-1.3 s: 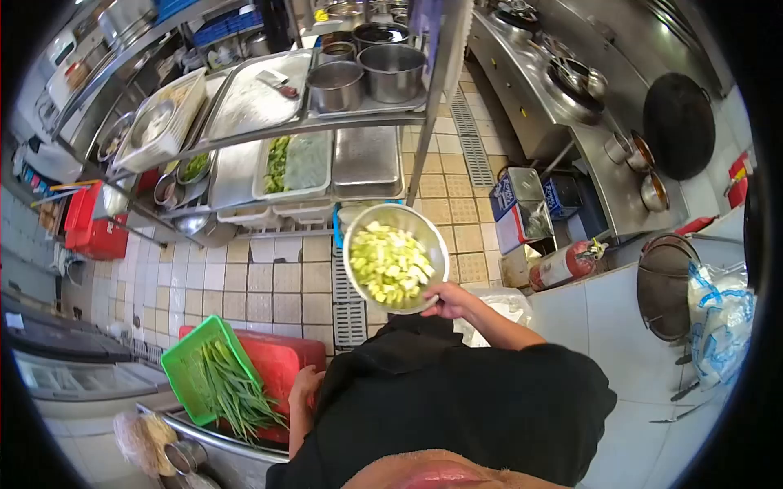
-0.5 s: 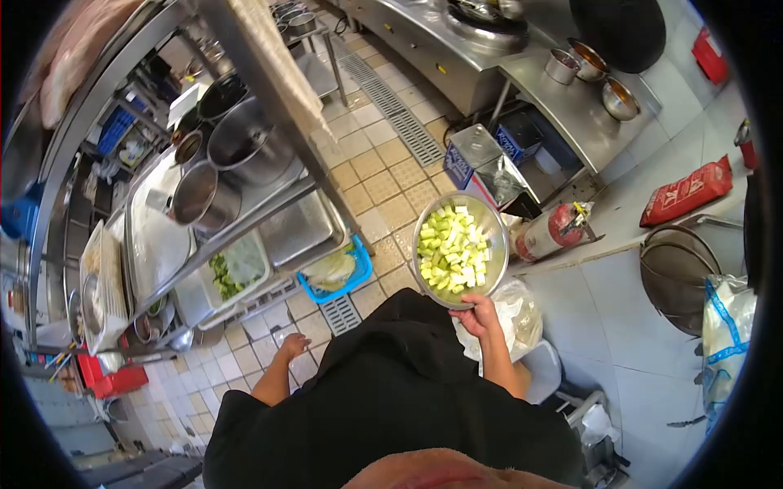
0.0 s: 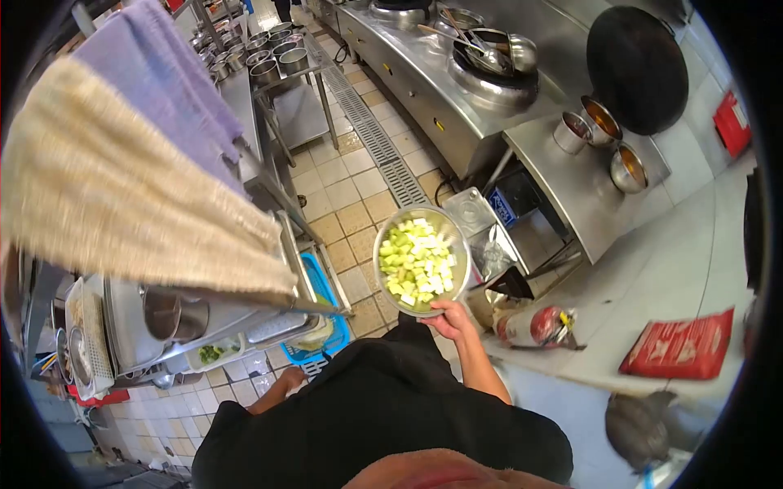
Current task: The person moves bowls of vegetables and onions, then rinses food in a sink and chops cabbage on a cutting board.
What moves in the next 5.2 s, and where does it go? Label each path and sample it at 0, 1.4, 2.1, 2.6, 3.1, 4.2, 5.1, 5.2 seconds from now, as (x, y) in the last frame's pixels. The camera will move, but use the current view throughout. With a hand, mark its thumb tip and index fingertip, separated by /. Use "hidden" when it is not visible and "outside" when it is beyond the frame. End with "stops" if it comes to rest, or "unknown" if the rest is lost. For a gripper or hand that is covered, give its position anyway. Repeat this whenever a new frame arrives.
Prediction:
steel bowl of chopped green vegetables: (421, 260) (361, 43) (347, 18) (320, 5) (293, 4) (237, 26) stops
left hand: (308, 382)/(310, 377) (343, 203)/(341, 209) (316, 111)/(315, 117) (350, 110)/(350, 114) (319, 83)/(321, 86) (342, 42)/(344, 44) (351, 35)/(351, 38) (356, 29)/(358, 32)
right hand: (433, 304)/(423, 295) (378, 55)/(372, 59) (360, 25)/(356, 29) (332, 9)/(330, 12) (305, 5)/(302, 9) (243, 22)/(243, 28) (201, 37)/(202, 45) (198, 44)/(197, 50)

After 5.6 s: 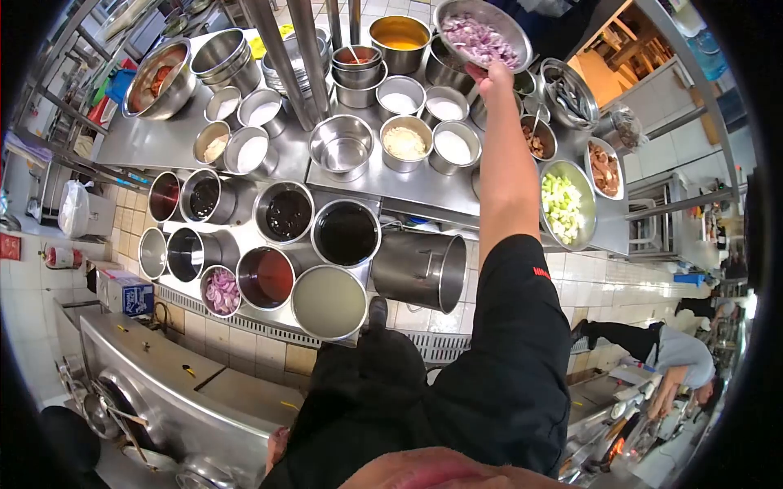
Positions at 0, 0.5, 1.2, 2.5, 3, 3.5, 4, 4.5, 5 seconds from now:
steel colander of sliced red onions: (482, 38) (542, 77) (237, 271) (74, 294) (56, 245) (49, 230) (48, 177) (53, 142) (61, 82)
left hand: (288, 431)/(287, 427) (288, 409)/(288, 407) (176, 370)/(182, 349) (79, 315)/(81, 308) (56, 263)/(58, 257) (48, 243)/(51, 239) (44, 190)/(47, 187) (49, 155)/(53, 152) (70, 142)/(74, 142)
right hand: (487, 61)/(488, 54) (550, 135)/(538, 125) (253, 337)/(257, 308) (73, 273)/(71, 264) (59, 245)/(53, 239) (53, 224)/(51, 222) (48, 183)/(47, 179) (50, 149)/(50, 145) (56, 96)/(55, 93)

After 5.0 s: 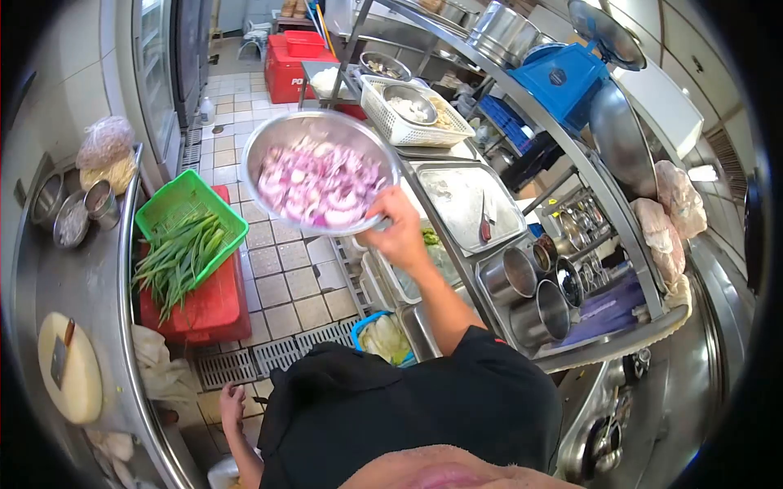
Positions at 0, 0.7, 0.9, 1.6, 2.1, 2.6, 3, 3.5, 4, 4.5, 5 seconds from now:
steel colander of sliced red onions: (321, 174) (382, 10) outside (426, 12) hidden hidden hidden hidden hidden hidden hidden
steel colander of white chopped ingredients: (410, 105) (410, 105) (410, 105) (410, 105) (410, 105) (410, 105) (410, 105) (410, 112) (421, 116) (484, 166) (463, 189)
left hand: (241, 387)/(234, 381) (237, 293)/(233, 295) (235, 277)/(231, 280) (215, 273)/(213, 278) (214, 281)/(212, 286) (222, 257)/(219, 262) (273, 160)/(269, 158) (319, 125)/(322, 125) (333, 111)/(337, 114) (340, 124)/(345, 128) (339, 131)/(343, 135)
right hand: (356, 231)/(372, 218) (392, 40)/(410, 34) (414, 13)/(432, 14) (438, 7)/(452, 10) (436, 10)/(452, 8) (396, 65)/(402, 67) (391, 127)/(407, 129) (432, 123)/(440, 125) (446, 129)/(451, 131) (480, 201)/(484, 200) (460, 216)/(462, 224)

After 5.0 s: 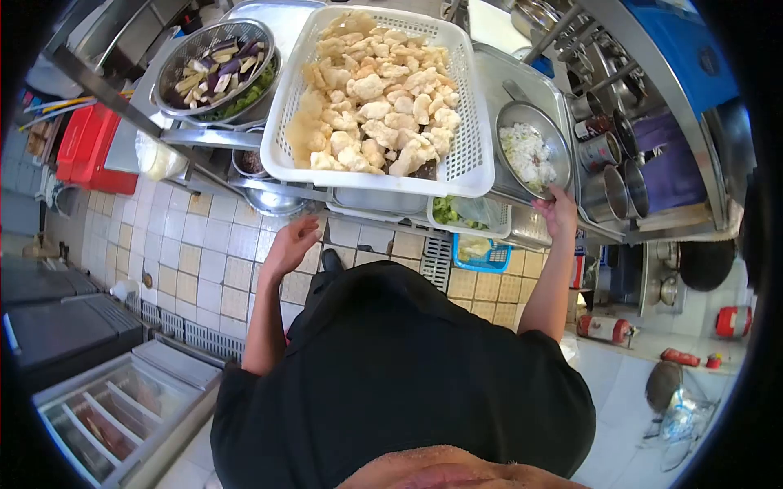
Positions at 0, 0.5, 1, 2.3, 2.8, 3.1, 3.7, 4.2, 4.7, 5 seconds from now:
steel colander of white chopped ingredients: (532, 150) (563, 120) (144, 230) (123, 138) (127, 142) (127, 142) hidden hidden hidden hidden
left hand: (317, 234)/(314, 219) (322, 281)/(324, 253) (147, 269)/(145, 242) (127, 156)/(134, 161) (250, 232)/(252, 233) (308, 243)/(304, 237) (441, 256)/(437, 256) (527, 313)/(524, 310) (505, 295)/(503, 293) (535, 338)/(532, 337)
right hand: (551, 187)/(551, 187) (586, 183)/(580, 168) (206, 226)/(210, 210) (339, 303)/(356, 298) (389, 334)/(392, 334) (420, 361)/(416, 359) (435, 386)/(429, 380) (439, 398)/(435, 393) (454, 412)/(448, 408) (460, 404)/(457, 403)

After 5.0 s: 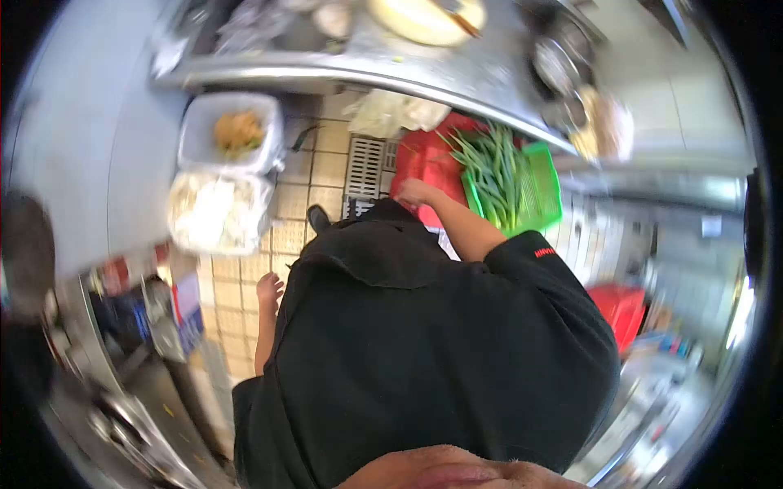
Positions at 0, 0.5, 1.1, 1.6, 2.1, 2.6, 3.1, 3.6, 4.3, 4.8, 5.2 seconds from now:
cleaver with wooden handle: (455, 12) (455, 12) (455, 12) (476, 5) (483, 16) outside stops
empty steel colander: hidden hidden hidden hidden hidden hidden hidden (540, 74) (508, 68) stops
left hand: (275, 275)/(275, 272) (250, 190)/(250, 188) (386, 79)/(383, 76) (451, 31)/(456, 22) outside unknown
right hand: (402, 206)/(401, 202) (439, 221)/(438, 225) (476, 48)/(480, 46) (478, 30)/(482, 33) (477, 39)/(481, 42) (454, 30)/(463, 23) (492, 113)/(498, 111) (477, 163)/(480, 164) (473, 180)/(474, 182) (510, 218)/(496, 218) (505, 212)/(492, 205)

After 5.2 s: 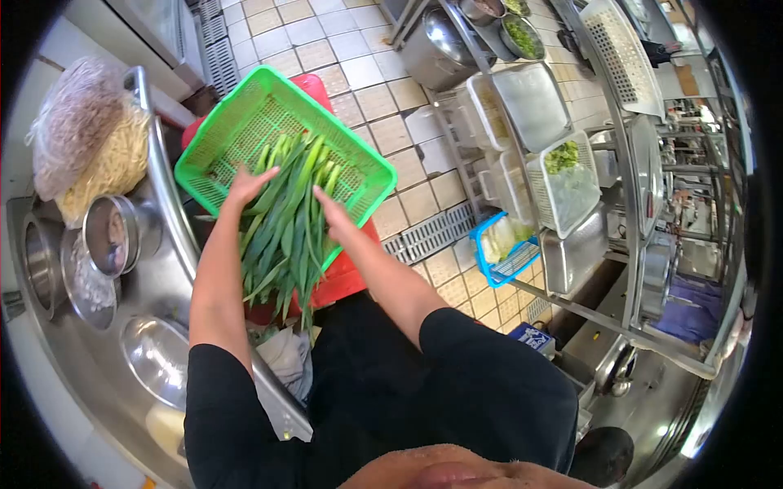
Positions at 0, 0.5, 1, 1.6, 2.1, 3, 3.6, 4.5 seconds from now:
bunch of green onions: (289, 218) (290, 229) (299, 245) (303, 257) (284, 266) (287, 342) (287, 342) hidden
left hand: (277, 169)/(248, 163) (289, 199)/(286, 197) (303, 231)/(282, 206) (307, 225)/(306, 214) (335, 339)/(317, 313) (370, 487)/outside (306, 433)/(289, 431) (413, 472)/(421, 470)
right hand: (315, 186)/(310, 195) (299, 187)/(281, 199) (311, 208)/(291, 213) (318, 212)/(303, 214) (314, 214)/(314, 214) (267, 466)/(262, 462) (310, 435)/(310, 428) outside

